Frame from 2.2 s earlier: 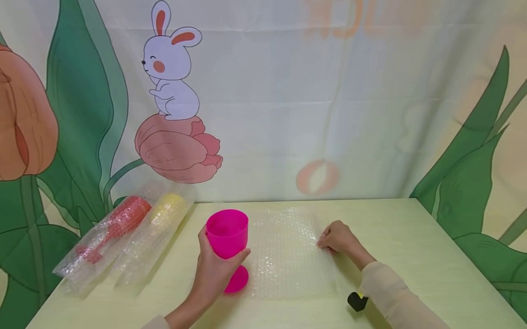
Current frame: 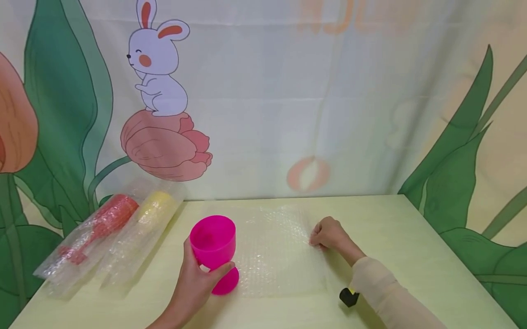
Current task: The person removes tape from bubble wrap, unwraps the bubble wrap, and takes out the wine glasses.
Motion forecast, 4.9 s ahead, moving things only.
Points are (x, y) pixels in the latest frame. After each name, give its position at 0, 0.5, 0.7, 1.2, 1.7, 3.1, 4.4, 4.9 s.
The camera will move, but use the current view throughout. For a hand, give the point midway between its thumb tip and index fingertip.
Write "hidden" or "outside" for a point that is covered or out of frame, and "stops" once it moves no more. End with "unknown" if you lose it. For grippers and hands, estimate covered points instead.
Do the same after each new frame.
pink plastic wine glass: (215, 249) (216, 243) (216, 239) (218, 220) (214, 199) (188, 170) (196, 188) (197, 189)
clear bubble wrap sheet: (268, 250) (270, 253) (269, 256) (267, 261) stops
left hand: (218, 237) (219, 231) (219, 227) (220, 210) (217, 190) (193, 163) (200, 178) (203, 181)
right hand: (302, 234) (306, 235) (307, 235) (309, 236) stops

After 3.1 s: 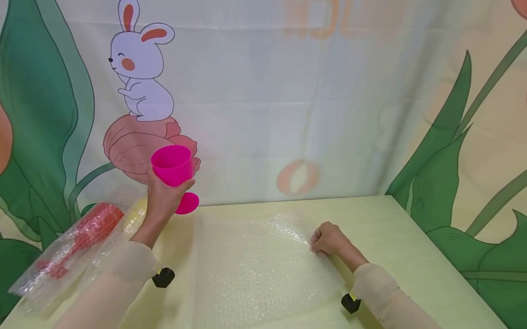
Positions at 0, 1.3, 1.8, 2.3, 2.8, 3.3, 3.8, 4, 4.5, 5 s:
pink plastic wine glass: (175, 175) (184, 193) (186, 194) stops
clear bubble wrap sheet: (259, 265) (259, 266) (260, 267) (266, 264) (290, 256) (319, 247) (342, 241) (348, 240) (360, 238) (364, 237)
left hand: (180, 168) (189, 183) (191, 186) (192, 186) unknown
right hand: (302, 239) (303, 240) (304, 240) (307, 239) (326, 234) (348, 226) (366, 222) (370, 220) (381, 215) (385, 212)

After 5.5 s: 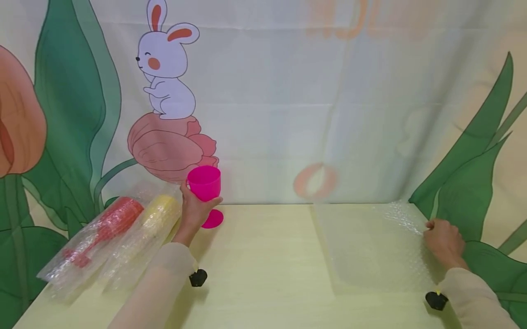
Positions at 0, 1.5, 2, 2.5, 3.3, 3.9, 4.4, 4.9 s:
bubble-wrapped yellow wine glass: (145, 240) (148, 240) (146, 247) (147, 260) (150, 282) (161, 288) (179, 288) (189, 295)
left hand: (205, 185) (159, 217) (160, 222) (157, 230) (156, 253) (165, 260) (180, 265) (191, 268)
right hand: (406, 222) (404, 218) (402, 210) (397, 203) (373, 221) (344, 230) (322, 233) (296, 250)

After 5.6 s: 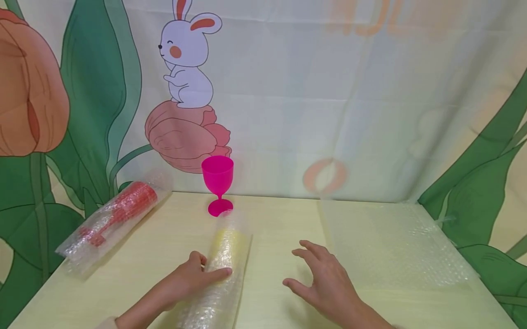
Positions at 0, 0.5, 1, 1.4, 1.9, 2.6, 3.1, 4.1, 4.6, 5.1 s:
bubble-wrapped yellow wine glass: (221, 278) (235, 278) (244, 278) (246, 278) (251, 275) (257, 275) (259, 274) (263, 275) stops
left hand: (217, 257) (230, 251) (236, 246) (240, 245) (242, 238) (240, 250) (246, 254) (250, 257) stops
right hand: (282, 256) (264, 267) (252, 275) (249, 286) (246, 299) (260, 284) (255, 282) (261, 271) stops

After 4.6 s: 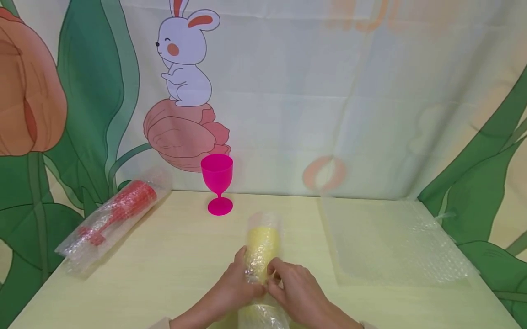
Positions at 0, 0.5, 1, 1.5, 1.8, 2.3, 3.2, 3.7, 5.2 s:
left hand: (250, 255) (252, 253) (252, 254) (252, 254) (254, 251) (248, 254) (250, 249) (249, 244) (259, 240)
right hand: (262, 267) (263, 267) (263, 269) (263, 269) (263, 267) (262, 264) (266, 258) (274, 255) (268, 256)

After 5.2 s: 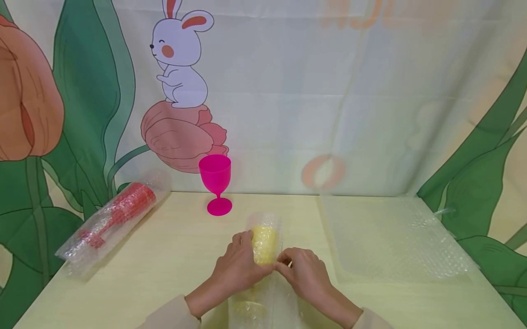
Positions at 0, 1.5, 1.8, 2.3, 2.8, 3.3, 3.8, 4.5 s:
left hand: (258, 240) (256, 242) (255, 239) (257, 234) (256, 234) (257, 233) (250, 231) (249, 232)
right hand: (267, 255) (270, 248) (271, 249) (267, 244) (267, 242) (268, 242) (272, 239) (270, 232)

